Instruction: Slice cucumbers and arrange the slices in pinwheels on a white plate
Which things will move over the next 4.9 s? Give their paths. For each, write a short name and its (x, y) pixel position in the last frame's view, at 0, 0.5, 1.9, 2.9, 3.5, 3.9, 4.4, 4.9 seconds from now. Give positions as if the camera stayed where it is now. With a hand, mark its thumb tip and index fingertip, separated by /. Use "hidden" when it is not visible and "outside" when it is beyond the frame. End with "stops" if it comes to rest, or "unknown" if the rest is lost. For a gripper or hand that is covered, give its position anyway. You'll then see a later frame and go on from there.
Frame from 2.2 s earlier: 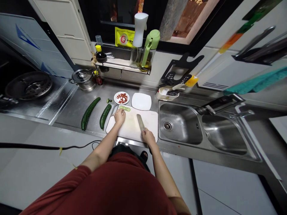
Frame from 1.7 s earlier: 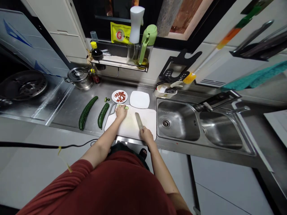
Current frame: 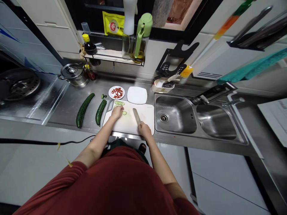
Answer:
kitchen knife: (137, 118) (131, 122) stops
right hand: (140, 125)/(140, 125) (136, 129)/(136, 128) (136, 128)/(135, 127) stops

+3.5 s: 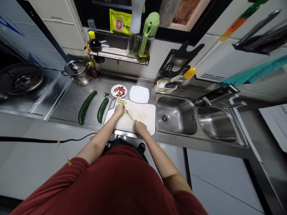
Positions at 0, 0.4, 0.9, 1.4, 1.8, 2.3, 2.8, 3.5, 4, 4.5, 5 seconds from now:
kitchen knife: (131, 118) (132, 119) (132, 118) (132, 119) (133, 121) (134, 122) (139, 120) stops
cucumber slice: (126, 112) (126, 112) (126, 112) (126, 112) (126, 112) (126, 111) (127, 112) (121, 110) (117, 108) stops
left hand: (124, 109)/(125, 109) (124, 109)/(125, 109) (124, 109)/(125, 109) (124, 109)/(125, 109) (124, 110)/(125, 109) (125, 112)/(126, 110) (125, 112)/(126, 111) (120, 110)/(119, 110) (115, 109)/(115, 108) (115, 109)/(115, 107) (122, 104)/(123, 102)
right hand: (137, 125)/(135, 124) (137, 125)/(135, 124) (137, 125)/(135, 124) (137, 126)/(136, 125) (138, 128)/(137, 127) (139, 130)/(138, 129) (142, 127)/(142, 127) stops

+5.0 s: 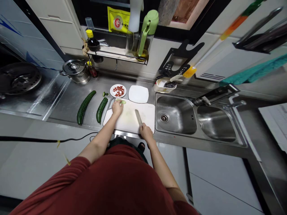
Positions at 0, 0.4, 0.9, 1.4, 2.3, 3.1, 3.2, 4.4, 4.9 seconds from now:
kitchen knife: (139, 119) (139, 119) (138, 119) (137, 119) (132, 120) (131, 118) (131, 118) (131, 118) (132, 120)
cucumber slice: (124, 102) (124, 102) (127, 108) stops
left hand: (121, 104)/(122, 102) (123, 103)/(123, 101) (125, 109)/(126, 107) stops
right hand: (141, 126)/(142, 127) (142, 127)/(142, 127) (141, 126)/(142, 127) (140, 126)/(140, 127) (136, 127)/(136, 127) (136, 126)/(134, 125) (136, 126)/(134, 125) (135, 126)/(134, 124) (136, 129)/(135, 128)

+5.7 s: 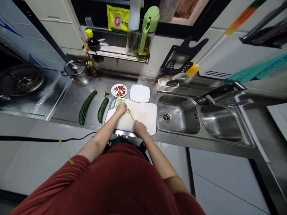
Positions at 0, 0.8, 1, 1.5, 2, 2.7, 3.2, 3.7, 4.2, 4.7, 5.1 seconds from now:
kitchen knife: (132, 118) (134, 121) (134, 121) (135, 121) (140, 120) stops
cucumber slice: (128, 110) (128, 110) (128, 110) (128, 110) (129, 110) (129, 111) (122, 111) (117, 109) stops
left hand: (126, 109)/(127, 108) (126, 109)/(127, 108) (125, 108)/(127, 108) (125, 109)/(127, 108) (128, 111)/(128, 109) (128, 111)/(128, 110) (123, 111)/(121, 111) (115, 111)/(115, 109) (115, 111)/(115, 109) (118, 109)/(118, 106) (122, 104)/(122, 101)
right hand: (137, 125)/(135, 124) (138, 129)/(137, 128) (138, 130)/(137, 128) (139, 130)/(138, 130) (143, 128)/(142, 129) stops

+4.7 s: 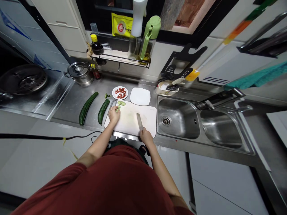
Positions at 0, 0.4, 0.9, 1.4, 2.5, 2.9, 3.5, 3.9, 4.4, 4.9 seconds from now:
cucumber slice: (123, 103) (123, 103) (123, 103) (123, 104) (129, 112) stops
left hand: (118, 110)/(118, 108) (122, 107)/(122, 104) (123, 105)/(122, 102) (122, 105)/(122, 103) (128, 110)/(130, 109) stops

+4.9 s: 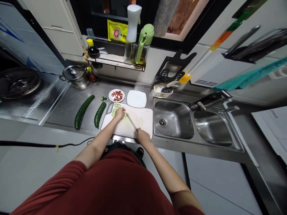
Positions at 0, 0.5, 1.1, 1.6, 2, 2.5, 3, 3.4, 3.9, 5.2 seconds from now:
kitchen knife: (132, 123) (132, 122) (132, 122) (133, 125) (134, 126) (132, 123) (132, 122) (132, 123) (134, 126) (140, 123)
left hand: (123, 112)/(125, 111) (123, 112)/(125, 111) (124, 112)/(125, 111) (123, 112)/(125, 111) (123, 112)/(125, 111) (123, 112)/(125, 111) (123, 112)/(125, 111) (123, 112)/(125, 111) (124, 113)/(126, 111) (126, 117)/(125, 116)

